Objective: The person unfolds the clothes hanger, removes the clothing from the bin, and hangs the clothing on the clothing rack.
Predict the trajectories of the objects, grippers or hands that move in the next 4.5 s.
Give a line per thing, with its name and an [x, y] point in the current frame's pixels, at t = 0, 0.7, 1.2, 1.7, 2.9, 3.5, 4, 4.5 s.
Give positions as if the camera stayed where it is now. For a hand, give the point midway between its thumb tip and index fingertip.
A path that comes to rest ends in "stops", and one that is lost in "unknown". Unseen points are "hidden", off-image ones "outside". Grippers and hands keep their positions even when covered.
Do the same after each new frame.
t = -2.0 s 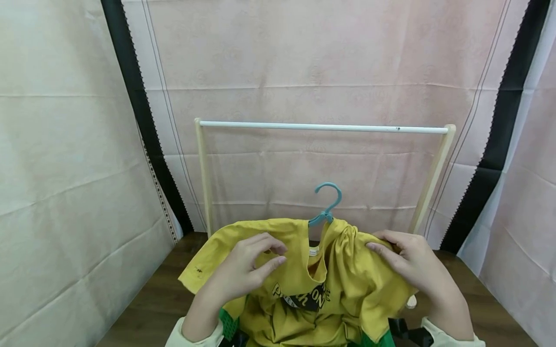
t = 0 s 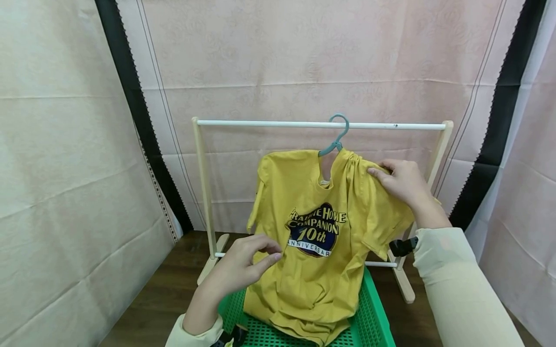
right hand: [370, 169] [371, 175] [371, 176] [366, 171] [330, 227] [336, 248] [345, 266] [352, 270]

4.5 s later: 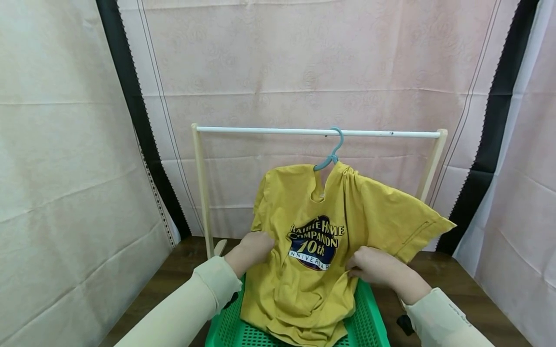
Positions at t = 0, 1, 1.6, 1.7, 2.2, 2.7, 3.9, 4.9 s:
left hand: [262, 253] [261, 251] [254, 239] [253, 236] [246, 225] [247, 227] [266, 266] [259, 260]
right hand: [350, 277] [348, 276] [358, 255] [362, 250] [376, 240] [375, 244] [337, 265] [335, 267]

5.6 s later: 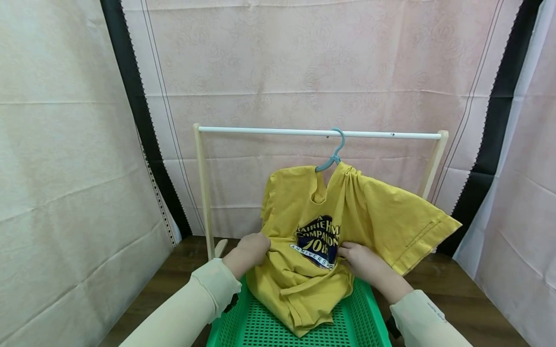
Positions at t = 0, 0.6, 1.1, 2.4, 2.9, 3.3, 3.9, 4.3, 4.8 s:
yellow printed T-shirt: [319, 242] [322, 240] [327, 232] stops
left hand: [259, 258] [259, 254] [259, 241] [269, 260] [264, 269] [263, 268] [263, 266] [264, 263] [263, 262]
right hand: [337, 259] [341, 255] [352, 239] [337, 258] [335, 263] stops

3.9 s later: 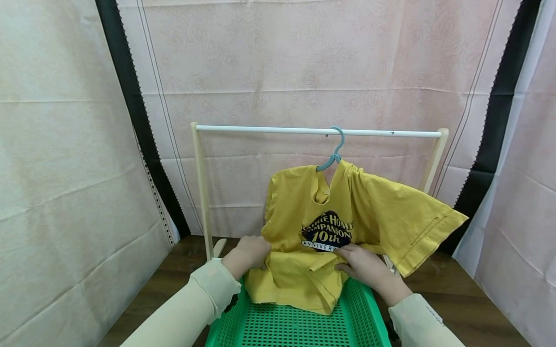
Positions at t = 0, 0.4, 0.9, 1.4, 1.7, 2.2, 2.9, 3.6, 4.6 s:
left hand: [262, 266] [262, 263] [262, 261] [262, 258] [262, 255] [260, 244] [266, 252] [274, 265] [275, 255]
right hand: [332, 261] [332, 260] [332, 259] [333, 259] [334, 258] [337, 252] [336, 248] [330, 259] [337, 254]

